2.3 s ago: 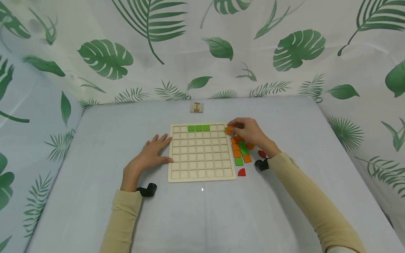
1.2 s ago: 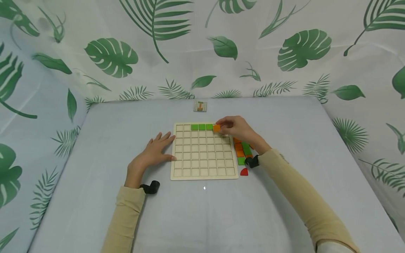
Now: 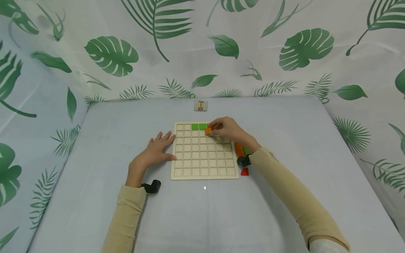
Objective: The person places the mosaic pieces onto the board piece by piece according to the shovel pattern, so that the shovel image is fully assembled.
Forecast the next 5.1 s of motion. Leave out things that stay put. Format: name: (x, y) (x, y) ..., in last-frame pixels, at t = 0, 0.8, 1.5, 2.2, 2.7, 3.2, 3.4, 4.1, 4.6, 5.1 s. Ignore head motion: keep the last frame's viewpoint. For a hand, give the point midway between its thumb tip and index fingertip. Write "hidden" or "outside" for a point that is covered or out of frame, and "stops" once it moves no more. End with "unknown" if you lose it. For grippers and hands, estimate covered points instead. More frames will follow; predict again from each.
right hand: (215, 130) (211, 131) (209, 132) (210, 133) (211, 134) (219, 135) (222, 135) (238, 136) (243, 138) (243, 139)

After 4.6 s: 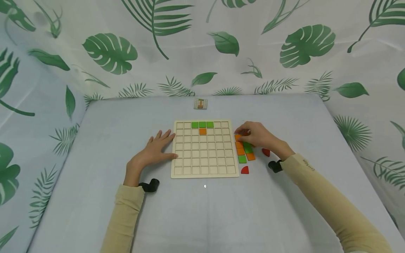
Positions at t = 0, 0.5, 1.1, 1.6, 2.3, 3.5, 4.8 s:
orange square mosaic tile: (238, 138) (239, 137) (238, 135) (236, 134) (234, 133) (222, 135) (207, 135)
right hand: (243, 136) (243, 137) (243, 133) (243, 133) (241, 134) (230, 135) (215, 136)

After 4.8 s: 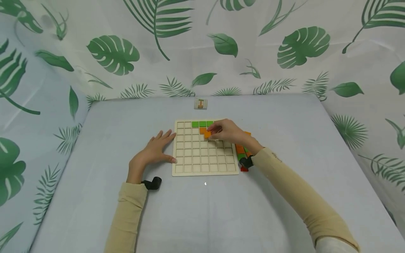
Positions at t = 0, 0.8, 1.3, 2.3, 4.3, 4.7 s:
right hand: (215, 135) (211, 136) (210, 137) (214, 136) (245, 144) (244, 144)

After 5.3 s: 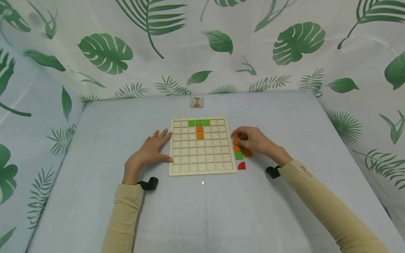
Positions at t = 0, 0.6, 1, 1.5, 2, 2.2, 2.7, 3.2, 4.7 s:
orange square mosaic tile: (237, 141) (236, 137) (235, 136) (234, 136) (229, 137) (227, 138) (221, 138) (215, 138) (203, 141)
right hand: (241, 140) (242, 137) (243, 136) (242, 136) (237, 137) (235, 138) (228, 138) (223, 138) (211, 141)

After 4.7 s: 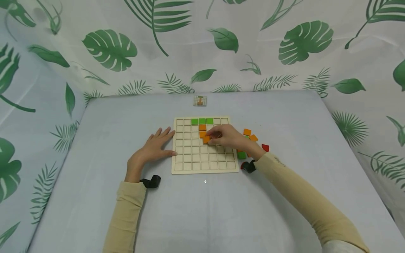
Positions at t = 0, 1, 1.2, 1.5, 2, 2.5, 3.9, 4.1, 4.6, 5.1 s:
right hand: (214, 140) (211, 141) (211, 141) (211, 142) (211, 142) (214, 140) (240, 144) (242, 145) (246, 148) (247, 149)

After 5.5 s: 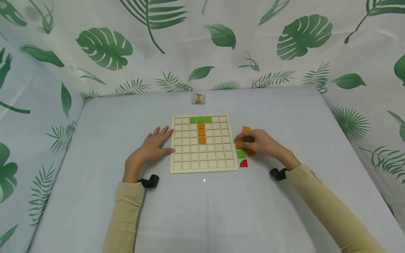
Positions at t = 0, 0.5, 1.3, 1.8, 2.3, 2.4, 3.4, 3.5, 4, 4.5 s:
orange square mosaic tile: (240, 145) (239, 143) (231, 141) (225, 141) (218, 142) (217, 142) (205, 145) (205, 146) stops
right hand: (245, 144) (245, 141) (239, 140) (233, 141) (226, 142) (225, 142) (213, 146) (212, 147) stops

